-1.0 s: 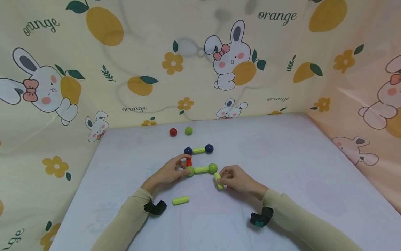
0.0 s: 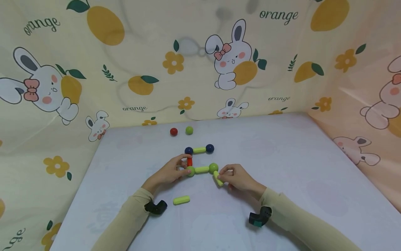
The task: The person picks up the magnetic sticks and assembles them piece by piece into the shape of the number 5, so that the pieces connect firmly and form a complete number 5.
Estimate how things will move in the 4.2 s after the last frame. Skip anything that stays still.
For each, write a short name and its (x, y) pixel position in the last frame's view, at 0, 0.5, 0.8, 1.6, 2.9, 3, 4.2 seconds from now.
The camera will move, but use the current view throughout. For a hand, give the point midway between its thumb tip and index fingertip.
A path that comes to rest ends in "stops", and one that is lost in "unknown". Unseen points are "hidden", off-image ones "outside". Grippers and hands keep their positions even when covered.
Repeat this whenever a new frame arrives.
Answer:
red magnetic ball: (174, 131) (174, 131) (174, 131) (174, 131) (174, 131) (174, 131) (171, 139)
left hand: (195, 164) (195, 164) (196, 164) (195, 165) (179, 145) (178, 141) (177, 138)
right hand: (222, 177) (221, 177) (221, 173) (215, 167) stops

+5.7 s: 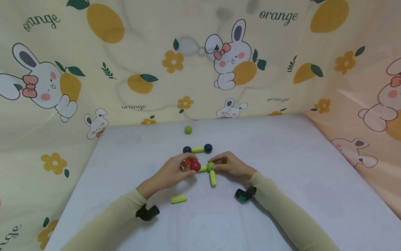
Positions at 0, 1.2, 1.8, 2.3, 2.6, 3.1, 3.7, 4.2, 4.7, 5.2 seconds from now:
red magnetic ball: (195, 166) (213, 190) (217, 191) stops
light green magnetic stick: (179, 199) (179, 199) (179, 199) (179, 199) (179, 199) (179, 199) (182, 195) (195, 191) (204, 192) (204, 193)
left hand: (200, 167) (217, 190) (214, 187) (195, 178) (187, 189) (182, 196) (184, 195) (198, 193) (205, 193) (200, 177)
right hand: (213, 165) (213, 166) (213, 166) (213, 165) (215, 164) (219, 180) (219, 188) stops

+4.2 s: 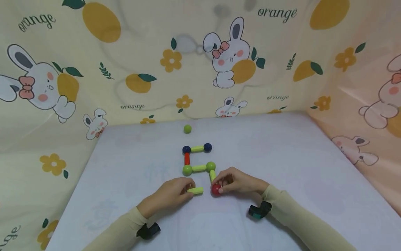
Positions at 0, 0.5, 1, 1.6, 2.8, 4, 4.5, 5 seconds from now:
light green magnetic stick: (195, 190) (203, 191) stops
green magnetic ball: (187, 129) (187, 129) (187, 129) (187, 129) (187, 129) (176, 135) (174, 136) (172, 140)
left hand: (197, 192) (205, 193) (199, 177) (188, 138) (192, 130) (184, 135) (182, 136) (179, 140)

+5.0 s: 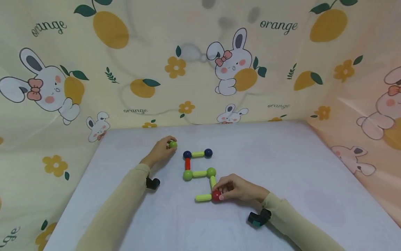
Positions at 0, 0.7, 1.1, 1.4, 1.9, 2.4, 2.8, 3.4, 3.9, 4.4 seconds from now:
green magnetic ball: (173, 145) (172, 149) (171, 153) (171, 155) (174, 163) (182, 175) (187, 187) (189, 194) stops
left hand: (180, 145) (179, 150) (177, 153) (178, 155) (181, 163) (189, 176) (195, 188) (197, 196) stops

